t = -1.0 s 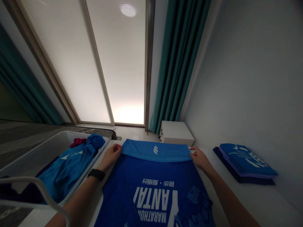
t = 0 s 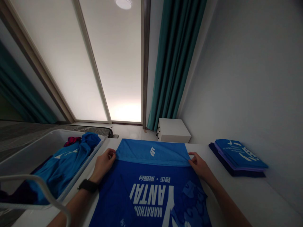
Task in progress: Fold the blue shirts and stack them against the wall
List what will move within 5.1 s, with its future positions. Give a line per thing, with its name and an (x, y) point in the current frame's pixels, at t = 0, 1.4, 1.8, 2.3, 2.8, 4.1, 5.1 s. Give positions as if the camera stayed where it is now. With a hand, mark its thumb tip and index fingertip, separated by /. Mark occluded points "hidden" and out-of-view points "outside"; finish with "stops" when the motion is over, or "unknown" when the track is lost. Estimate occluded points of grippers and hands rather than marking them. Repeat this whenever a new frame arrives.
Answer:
left hand: (115, 154)/(115, 153) (141, 156)/(145, 147) (144, 155)/(145, 145) (144, 154)/(145, 145) (169, 152)/(168, 144) (152, 150)/(151, 143) (120, 138)/(124, 137)
right hand: (189, 160)/(188, 155) (166, 155)/(166, 146) (168, 151)/(171, 144) (175, 149)/(179, 143) unknown

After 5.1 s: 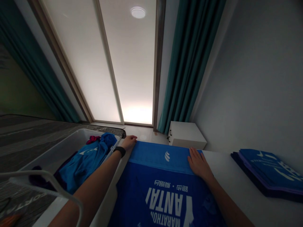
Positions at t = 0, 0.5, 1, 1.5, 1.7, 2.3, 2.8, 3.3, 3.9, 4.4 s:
left hand: (134, 139)/(137, 139) (138, 139)/(138, 141) (137, 140)/(137, 141) (137, 148)/(140, 141) (136, 146)/(137, 141) (142, 150)/(143, 143) (138, 140)/(139, 141) stops

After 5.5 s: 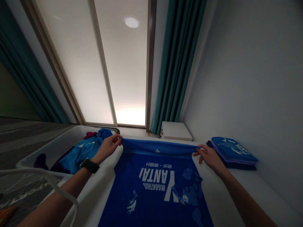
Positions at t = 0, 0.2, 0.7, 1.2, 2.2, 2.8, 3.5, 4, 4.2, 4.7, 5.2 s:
blue marathon T-shirt with white lettering: (156, 183) (157, 186) (156, 192) (156, 193) (156, 193) (156, 194) (155, 187) (156, 186) (156, 186) (155, 185) (151, 187)
left hand: (122, 139)/(123, 140) (118, 152)/(118, 151) (116, 170)/(116, 173) (116, 170)/(115, 171) (115, 177)/(114, 178) (141, 174)/(143, 161) (148, 167)/(149, 156) (147, 166)/(148, 155) (147, 167)/(148, 155) (135, 160)/(138, 153) (114, 151)/(118, 149)
right hand: (196, 148)/(196, 149) (199, 159)/(198, 161) (201, 176)/(200, 181) (200, 182)/(197, 176) (202, 184)/(196, 177) (168, 173)/(167, 162) (158, 165)/(159, 154) (178, 161)/(181, 153) (180, 161)/(183, 153) (161, 166)/(159, 157) (113, 174)/(115, 171)

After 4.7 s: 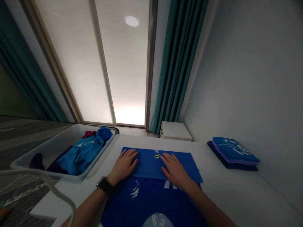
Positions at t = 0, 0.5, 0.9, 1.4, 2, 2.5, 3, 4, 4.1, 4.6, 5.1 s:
left hand: (136, 159)/(139, 153) (114, 150)/(119, 149) (111, 149)/(115, 148) (118, 152)/(121, 149) (125, 150)/(126, 147) (123, 150)/(124, 149) (123, 149)/(124, 149) (125, 148)/(124, 149) stops
right hand: (163, 166)/(161, 157) (113, 175)/(116, 171) (118, 166)/(118, 166) (134, 142)/(134, 144) (135, 142)/(135, 144) (132, 144)/(131, 146) (121, 161)/(121, 162) (117, 167)/(117, 168) (119, 166)/(117, 165) (116, 176)/(114, 164) (126, 158)/(126, 151)

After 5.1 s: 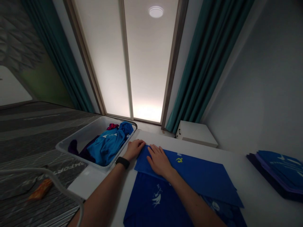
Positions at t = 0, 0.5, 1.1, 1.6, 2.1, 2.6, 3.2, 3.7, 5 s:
left hand: (144, 143)/(145, 145) (144, 147)/(146, 142) (143, 155)/(147, 147) (151, 156)/(152, 147) (162, 167)/(163, 154) (173, 171)/(174, 159) (247, 207)/(246, 201) (235, 191)/(237, 190) (210, 164)/(212, 165)
right hand: (148, 157)/(147, 148) (146, 160)/(149, 148) (149, 159)/(152, 148) (188, 163)/(188, 153) (201, 165)/(199, 155) (223, 167)/(218, 165) (238, 169)/(229, 165) (238, 168)/(230, 166) (224, 169)/(218, 166)

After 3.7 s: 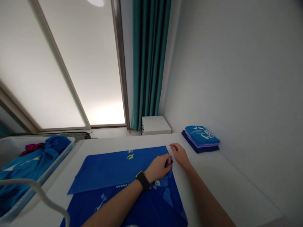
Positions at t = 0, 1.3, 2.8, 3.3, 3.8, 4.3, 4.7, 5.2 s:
blue marathon T-shirt with white lettering: (131, 189) (131, 189) (132, 188) (132, 189) (131, 191) (131, 190) (131, 188) (131, 182)
left hand: (170, 166)/(170, 165) (152, 152)/(154, 152) (168, 189)/(177, 178) (163, 167)/(163, 168) (138, 164)/(139, 153) (110, 168)/(110, 156) (111, 165)/(111, 154) (111, 160)/(112, 150)
right hand: (173, 147)/(170, 146) (166, 151)/(163, 150) (166, 147)/(164, 144) (168, 146)/(164, 144) (150, 160)/(149, 151) (152, 160)/(154, 150) unknown

